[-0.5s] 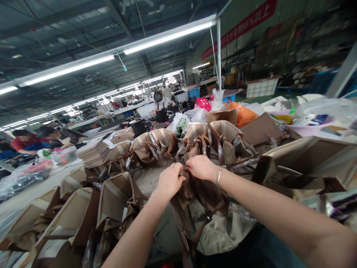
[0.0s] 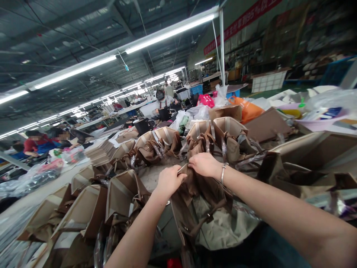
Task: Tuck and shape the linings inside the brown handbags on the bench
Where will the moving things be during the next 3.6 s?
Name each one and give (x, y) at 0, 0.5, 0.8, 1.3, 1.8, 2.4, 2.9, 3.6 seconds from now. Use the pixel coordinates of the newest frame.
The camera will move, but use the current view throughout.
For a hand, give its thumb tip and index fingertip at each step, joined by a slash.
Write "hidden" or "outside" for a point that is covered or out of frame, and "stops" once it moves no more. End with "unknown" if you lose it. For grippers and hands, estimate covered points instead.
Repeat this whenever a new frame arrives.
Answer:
left hand: (184, 175)/(181, 172) (185, 175)/(182, 170) (181, 176)/(178, 175) (181, 175)/(179, 175) (178, 175)/(179, 176) (178, 175)/(180, 175) (182, 175)/(179, 180) (181, 177)/(180, 179)
right hand: (189, 165)/(193, 166) (190, 166)/(189, 166) (188, 165)/(190, 167) (189, 166)/(190, 167) (188, 166)/(190, 167) (186, 168)/(186, 168) (186, 167)/(187, 168) (182, 172)/(182, 171)

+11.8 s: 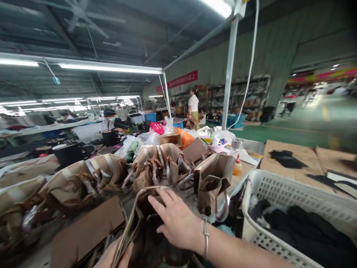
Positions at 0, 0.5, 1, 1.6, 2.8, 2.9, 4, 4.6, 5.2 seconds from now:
brown handbag with fabric lining: (153, 234) (155, 248) (161, 246) (163, 242) (159, 241) (159, 241) (164, 242) (164, 240) (166, 244)
right hand: (158, 235)/(148, 201) (154, 228)/(139, 215) (142, 231)/(144, 227) (140, 213)/(144, 214) (141, 208)/(144, 211) (140, 209)/(144, 211) (141, 208)/(147, 206) (141, 208)/(149, 206) (147, 221)/(139, 216)

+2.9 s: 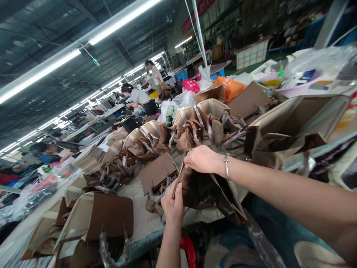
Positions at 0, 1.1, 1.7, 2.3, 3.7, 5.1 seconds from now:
brown handbag with fabric lining: (208, 190) (212, 191) (212, 190) (215, 193) (209, 198) (206, 199)
left hand: (180, 186)/(179, 178) (185, 186)/(185, 179) (189, 193)/(178, 188) (183, 192)/(176, 189) (186, 193)/(180, 189) (187, 193)/(180, 189)
right hand: (186, 164)/(190, 166) (186, 164)/(192, 162) (187, 164)/(193, 162) (194, 174)/(186, 170) (188, 186)/(181, 190) (184, 186)/(183, 191)

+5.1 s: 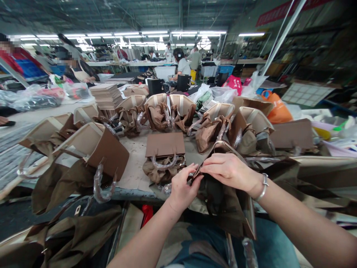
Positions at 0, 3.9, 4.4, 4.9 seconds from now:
brown handbag with fabric lining: (224, 194) hidden hidden (229, 187)

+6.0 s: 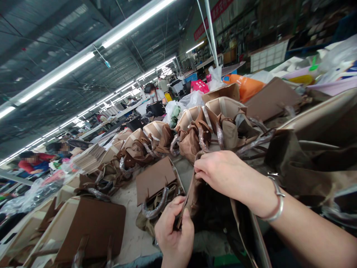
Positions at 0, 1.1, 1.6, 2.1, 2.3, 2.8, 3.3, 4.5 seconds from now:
brown handbag with fabric lining: (220, 220) (215, 222) (218, 217) (228, 211) stops
left hand: (183, 212)/(186, 207) (187, 202)/(189, 194) (197, 189)/(192, 187) (196, 181)/(188, 197) (198, 181)/(190, 197) (196, 179)/(189, 194) (194, 181)/(191, 193) (200, 166)/(195, 177)
right hand: (199, 171)/(204, 175) (200, 171)/(200, 177) (200, 170)/(201, 176) (212, 158)/(208, 160) (210, 155)/(202, 156) (208, 155)/(201, 157) (208, 155)/(198, 156) (214, 156)/(204, 155)

